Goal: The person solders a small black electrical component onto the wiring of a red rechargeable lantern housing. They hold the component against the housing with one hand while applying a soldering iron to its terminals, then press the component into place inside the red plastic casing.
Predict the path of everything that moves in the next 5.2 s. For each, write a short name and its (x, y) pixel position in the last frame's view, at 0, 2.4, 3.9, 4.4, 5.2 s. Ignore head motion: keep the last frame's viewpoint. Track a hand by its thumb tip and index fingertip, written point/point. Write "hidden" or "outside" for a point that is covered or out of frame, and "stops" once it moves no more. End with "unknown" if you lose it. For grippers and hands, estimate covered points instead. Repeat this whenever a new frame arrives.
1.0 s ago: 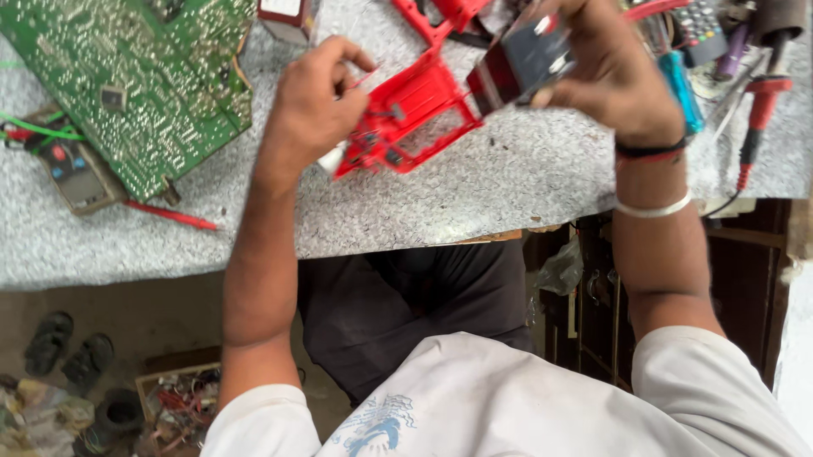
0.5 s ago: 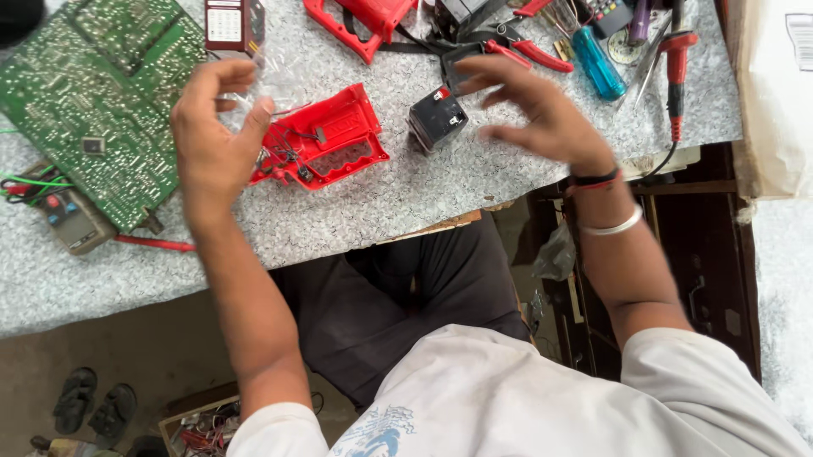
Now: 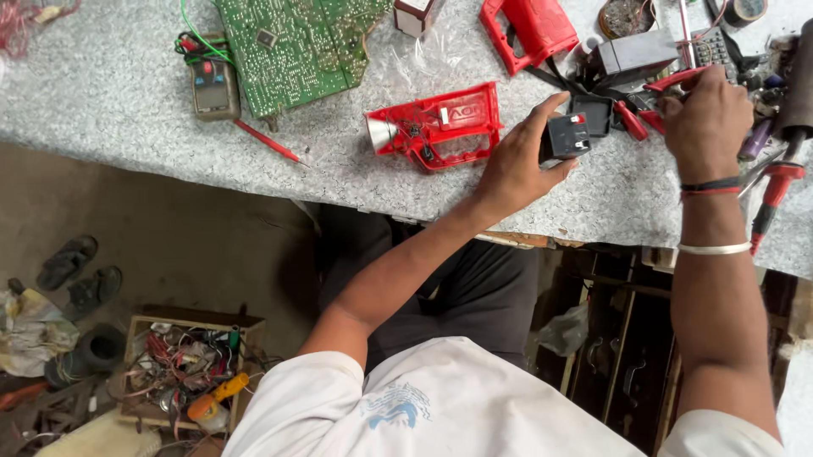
small black battery: (565, 136) (547, 153) stops
round flux tin: (626, 18) (564, 68) (569, 75) hidden hidden
translucent olive tester screwdriver: hidden hidden hidden (728, 126) (611, 176)
left hand: (577, 165)/(560, 91) (555, 100)/(550, 39) (566, 110)/(560, 37) unknown
right hand: (657, 91)/(683, 82) (610, 44)/(615, 50) (617, 49)/(619, 57) (693, 121)/(687, 124) (575, 169)/(585, 162)

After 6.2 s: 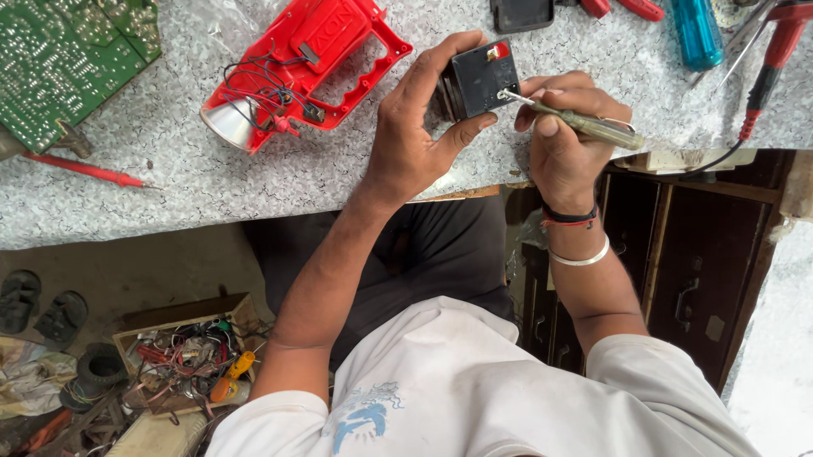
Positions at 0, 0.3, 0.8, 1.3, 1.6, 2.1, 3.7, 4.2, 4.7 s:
translucent olive tester screwdriver: (578, 122) (568, 141) (584, 74) (601, 52) (586, 117) (588, 124) (561, 40) stops
red soldering iron: (790, 18) (790, 18) (790, 18) (790, 18) (790, 18) (790, 18) outside (730, 150) (679, 156)
small solder wire spool: hidden hidden hidden hidden hidden hidden hidden (504, 55) (556, 150)
right hand: (547, 124)/(548, 97) (533, 133)/(542, 118) (542, 76)/(547, 55) (578, 65)/(566, 59) (547, 117)/(552, 99) (547, 126)/(551, 114) outside (795, 179)/(758, 174) (748, 179)/(716, 167)

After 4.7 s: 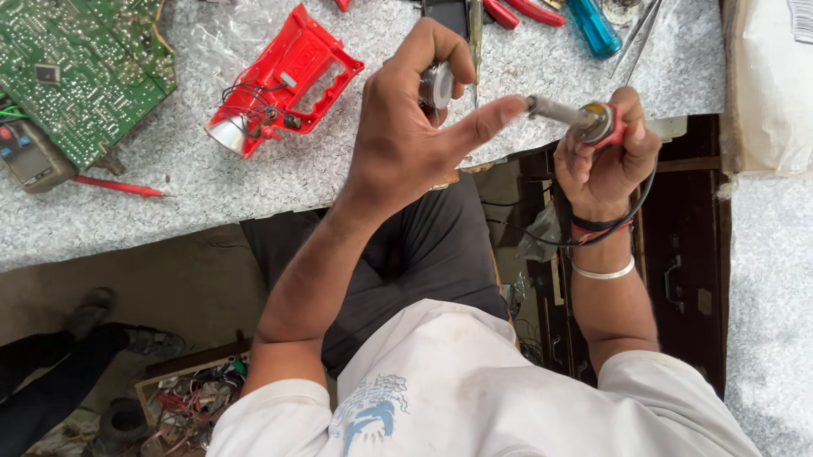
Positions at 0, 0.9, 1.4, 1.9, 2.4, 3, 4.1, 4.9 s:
red soldering iron: (601, 124) (553, 61) (485, 56) (567, 39) (528, 56) (514, 62) (498, 71) (500, 71)
small solder wire spool: (436, 86) (387, 104) (417, 116) (321, 114) (357, 99) (367, 96) stops
left hand: (510, 107)/(461, 88) (388, 101)/(405, 59) (432, 112)/(433, 101) (349, 80)/(343, 84) (379, 73)/(375, 80) (388, 73)/(382, 78) (392, 68)/(384, 72) (386, 69)/(384, 66)
right hand: (645, 124)/(619, 120) (612, 103)/(586, 74) (458, 110)/(501, 100) (677, 71)/(599, 51) (599, 55)/(580, 62) (578, 84)/(569, 71) (545, 109)/(528, 97) (546, 106)/(534, 91)

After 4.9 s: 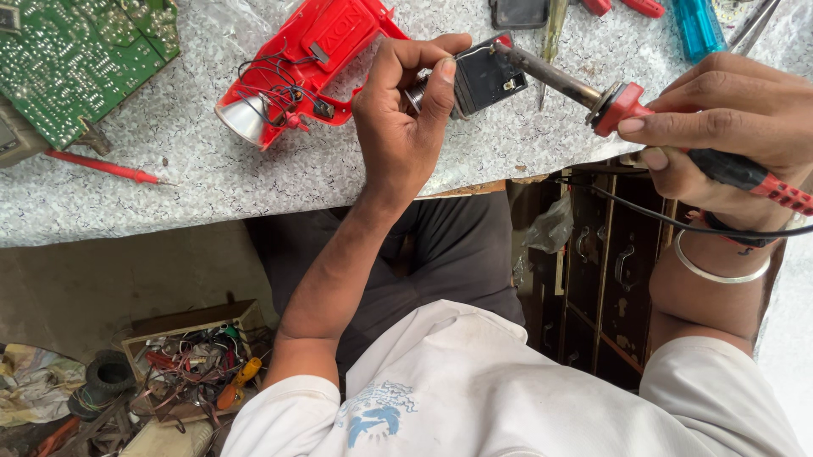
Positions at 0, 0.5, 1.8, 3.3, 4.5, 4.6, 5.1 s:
red soldering iron: (619, 110) (612, 119) (646, 73) (624, 112) (620, 115) (624, 111) (637, 89)
right hand: (639, 140)/(631, 122) (619, 153)/(617, 135) (713, 92)/(685, 83) (647, 142)/(635, 123) (644, 144)/(633, 128) (646, 143)/(647, 120) (693, 117)/(685, 86)

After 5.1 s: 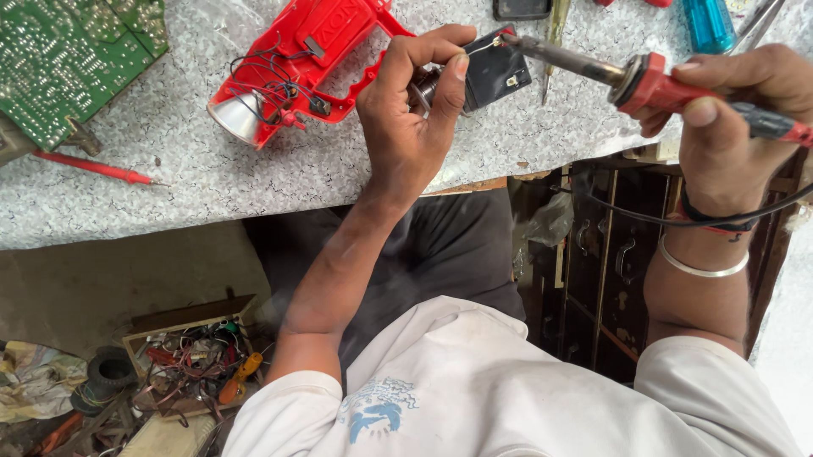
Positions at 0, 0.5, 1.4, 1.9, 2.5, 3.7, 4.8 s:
red soldering iron: (643, 85) (634, 104) (632, 105) (642, 94) (633, 94) (790, 161) (802, 187)
small solder wire spool: (424, 91) (426, 89) (431, 90) (437, 91) (433, 87) hidden (636, 87)
left hand: (463, 61)/(452, 66) (464, 59)/(454, 61) (466, 61)/(454, 62) (475, 57)/(461, 55) (471, 59)/(458, 58) (648, 180)/(644, 134) (675, 71)/(651, 76)
right hand: (701, 115)/(692, 81) (662, 137)/(673, 105) (659, 139)/(668, 107) (666, 135)/(678, 101) (673, 135)/(677, 95) outside/(774, 176) (772, 179)/(795, 174)

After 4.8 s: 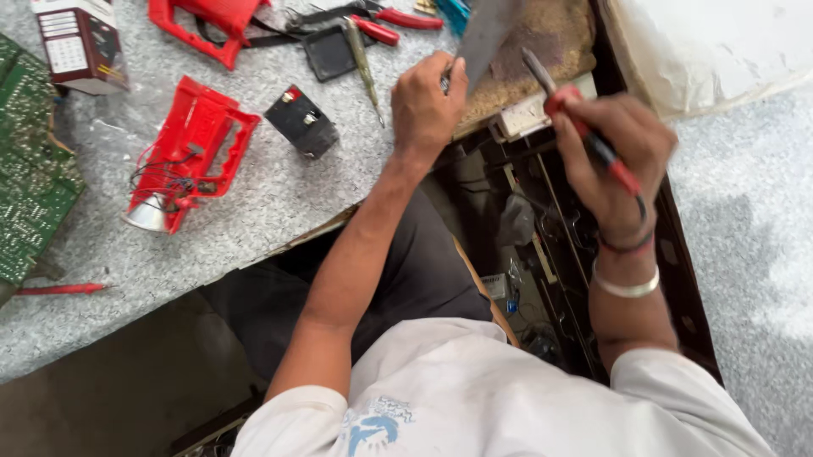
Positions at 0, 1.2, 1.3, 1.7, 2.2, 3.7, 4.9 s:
red soldering iron: (565, 105) (526, 97) (493, 85) (422, 65) (434, 61) (401, 100) (464, 82)
small solder wire spool: (446, 83) (303, 198) (266, 194) (254, 122) (260, 111) (259, 107) (277, 122)
left hand: (463, 61)/(454, 71) (312, 182)/(313, 180) (281, 170)/(279, 169) (276, 100)/(272, 100) (290, 100)/(286, 97) (286, 93)/(281, 89) (311, 110)/(294, 103)
right hand: (545, 108)/(553, 98) (555, 78)/(536, 107) (521, 64)/(504, 95) (445, 50)/(446, 69) (458, 42)/(459, 60) (424, 126)/(404, 99) (477, 95)/(485, 69)

